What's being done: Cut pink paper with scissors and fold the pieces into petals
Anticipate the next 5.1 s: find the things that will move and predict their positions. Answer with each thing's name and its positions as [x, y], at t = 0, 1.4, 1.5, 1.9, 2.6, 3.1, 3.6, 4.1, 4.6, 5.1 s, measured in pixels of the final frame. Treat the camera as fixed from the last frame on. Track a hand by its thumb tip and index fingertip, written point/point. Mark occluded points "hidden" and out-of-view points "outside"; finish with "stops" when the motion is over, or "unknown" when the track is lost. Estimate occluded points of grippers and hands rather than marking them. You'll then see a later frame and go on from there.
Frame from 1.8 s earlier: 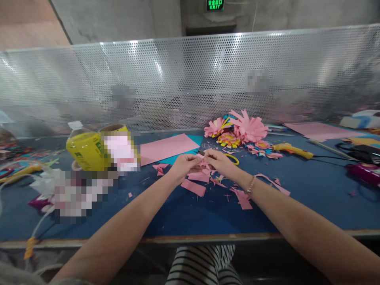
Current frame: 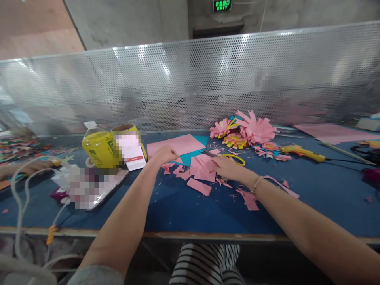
square pink paper piece: [203, 166] [206, 160] [206, 161] [208, 161] [208, 161] [208, 162] [209, 152] [207, 158] [202, 150] [205, 148]
left hand: [177, 158]/[176, 160] [206, 188]/[204, 178] [205, 191]/[203, 181] [208, 178]/[202, 177] [201, 172]/[200, 165] [203, 176]/[204, 168] [207, 180]/[208, 166] [196, 158]/[201, 154] [196, 153]/[200, 153] [198, 151]/[195, 151]
right hand: [213, 166]/[211, 164] [214, 164]/[215, 164] [216, 163]/[215, 163] [218, 160]/[214, 157] [215, 165]/[213, 160] [214, 156]/[216, 163] [221, 147]/[216, 145] [218, 151]/[212, 148] [213, 153]/[213, 155] [217, 152]/[215, 151]

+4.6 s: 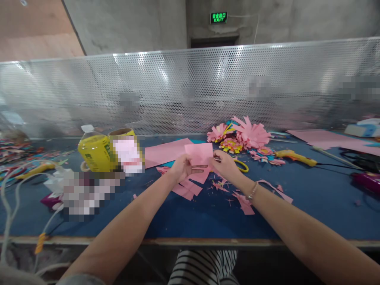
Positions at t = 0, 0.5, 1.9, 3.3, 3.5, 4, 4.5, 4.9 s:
square pink paper piece: [199, 154] [202, 152] [205, 163] [202, 165] stops
left hand: [193, 158]/[197, 157] [195, 155]/[193, 155] [197, 153]/[194, 158] [199, 155]/[197, 157] [197, 153]/[198, 156] [197, 152]/[199, 155] [199, 155]/[202, 153] [200, 155]/[203, 151]
right hand: [210, 157]/[210, 159] [214, 156]/[212, 155] [211, 158]/[209, 146] [210, 163]/[200, 150] [207, 167]/[196, 154] [203, 169]/[194, 155] [207, 168]/[195, 155] [207, 167]/[196, 152]

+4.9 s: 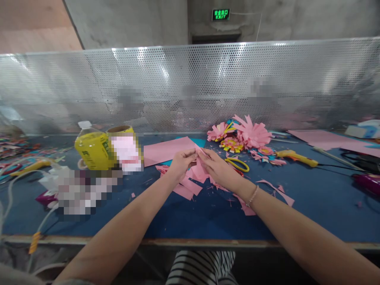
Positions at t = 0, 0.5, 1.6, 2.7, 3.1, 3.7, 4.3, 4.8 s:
square pink paper piece: [200, 162] [200, 162] [210, 167] [210, 165] [208, 165] [204, 162] stops
left hand: [200, 154]/[203, 150] [200, 155]/[204, 150] [207, 165]/[212, 163] [208, 161]/[208, 158] [207, 160]/[202, 162] [201, 154]/[200, 153] stops
right hand: [207, 166]/[196, 151] [204, 166]/[195, 151] [210, 155]/[209, 157] [216, 150]/[217, 153] [218, 149]/[219, 152] [217, 149]/[216, 148] [217, 149]/[217, 148] [216, 148]/[215, 152]

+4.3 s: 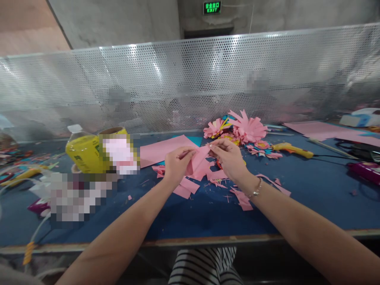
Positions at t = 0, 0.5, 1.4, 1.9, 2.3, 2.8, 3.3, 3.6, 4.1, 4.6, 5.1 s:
right hand: [212, 146]/[212, 145] [211, 146]/[210, 149] [199, 157]/[200, 157] [194, 169]/[197, 167] unknown

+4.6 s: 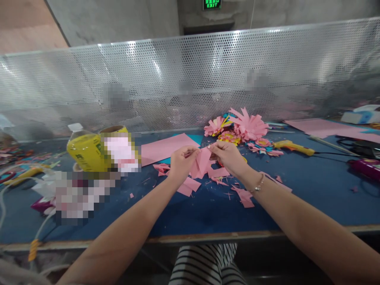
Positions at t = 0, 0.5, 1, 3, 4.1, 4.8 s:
square pink paper piece: [202, 160] [201, 159] [200, 158] [190, 144] [185, 140] [186, 138]
left hand: [198, 151]/[200, 151] [197, 151]/[199, 151] [196, 149]/[196, 149] [191, 151]/[187, 147] [182, 141]/[188, 147] [188, 143]/[192, 151]
right hand: [209, 147]/[210, 152] [205, 151]/[214, 156] [198, 159]/[205, 161] unknown

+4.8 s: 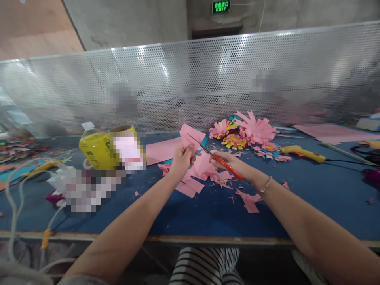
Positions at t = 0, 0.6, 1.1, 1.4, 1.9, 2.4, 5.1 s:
square pink paper piece: [191, 139] [191, 140] [190, 141] [194, 143] [194, 143] [192, 143] [201, 161]
left hand: [193, 144]/[197, 152] [189, 143]/[193, 149] [188, 143]/[192, 150] [191, 144]/[197, 156] [191, 145]/[195, 153] [189, 143]/[193, 153] [201, 150]/[208, 162]

